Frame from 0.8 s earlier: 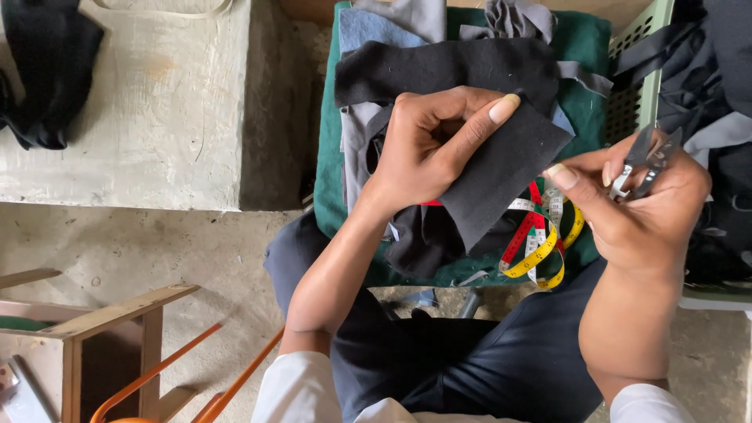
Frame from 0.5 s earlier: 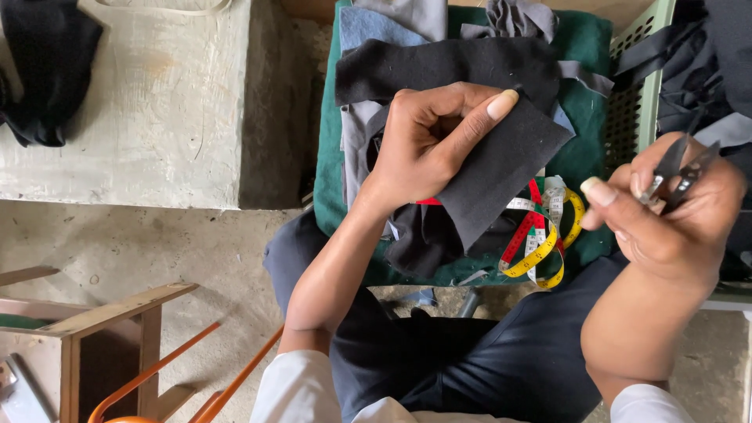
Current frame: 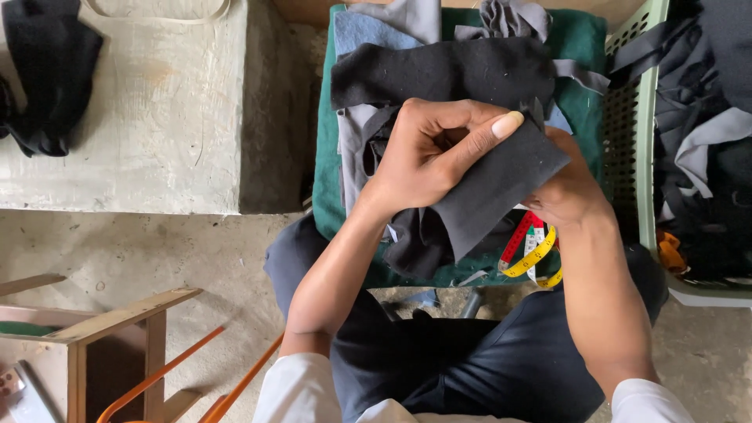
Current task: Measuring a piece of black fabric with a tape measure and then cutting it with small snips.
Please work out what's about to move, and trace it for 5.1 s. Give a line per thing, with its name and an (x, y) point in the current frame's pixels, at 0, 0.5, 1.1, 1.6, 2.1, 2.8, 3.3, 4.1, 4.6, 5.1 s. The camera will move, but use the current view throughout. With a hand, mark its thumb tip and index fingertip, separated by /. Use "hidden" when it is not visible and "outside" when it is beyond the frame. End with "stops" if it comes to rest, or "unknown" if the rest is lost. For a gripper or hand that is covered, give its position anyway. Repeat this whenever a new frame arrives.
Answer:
black fabric strip: (499, 188) (499, 195) (483, 202) (487, 228) (491, 248) stops
small metal snips: hidden hidden (616, 157) (592, 196) (576, 210) (559, 208) stops
left hand: (509, 126)/(523, 133) (514, 142)/(531, 144) (499, 147)/(505, 151) (517, 176)/(523, 174) (523, 201)/(526, 192) (530, 214)/(537, 199) (532, 211)/(537, 199) (529, 208)/(533, 199) stops
right hand: (503, 175)/(516, 171) (514, 181)/(523, 167) (567, 177)/(597, 177) (552, 209)/(548, 178) (597, 197)/(542, 185) (574, 209)/(595, 274) (572, 206)/(591, 271) (572, 202)/(589, 275) (569, 203)/(580, 276) (570, 203)/(586, 268)

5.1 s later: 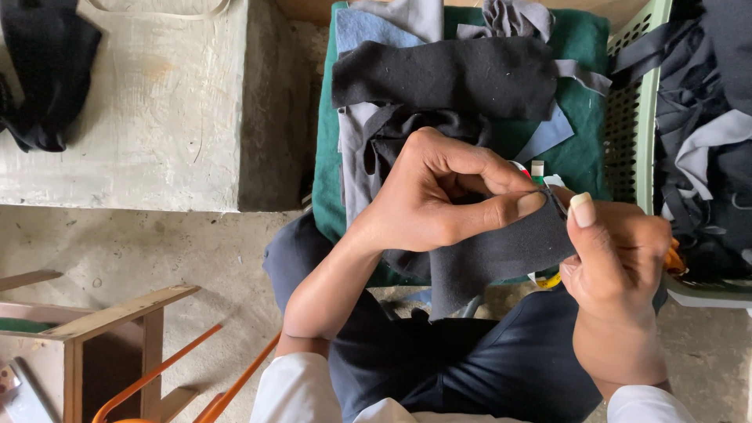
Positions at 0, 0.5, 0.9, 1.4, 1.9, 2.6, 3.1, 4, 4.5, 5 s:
black fabric strip: (497, 250) (497, 251) (497, 251) (500, 248) (500, 248) (499, 249) (498, 251) (564, 158) (560, 115) (505, 95)
small metal snips: (560, 207) (559, 204) (559, 203) (562, 206) (560, 201) (557, 199) (591, 202) (712, 112) (741, 98) (640, 98)
left hand: (534, 206)/(539, 200) (535, 206)/(538, 200) (532, 207)/(538, 199) (534, 205)/(538, 199) (533, 203)/(537, 203) (534, 203)/(536, 203) (537, 203)/(549, 199) (544, 218)/(557, 187) (468, 142)/(452, 143) (426, 81)/(422, 98)
right hand: (573, 205)/(589, 270) (573, 202)/(596, 273) (571, 200)/(592, 273) (576, 203)/(603, 264) (574, 199)/(582, 272) (570, 197)/(590, 270) (544, 195)/(549, 177) (641, 109)/(656, 119) (670, 92)/(687, 101) (579, 101)/(597, 95)

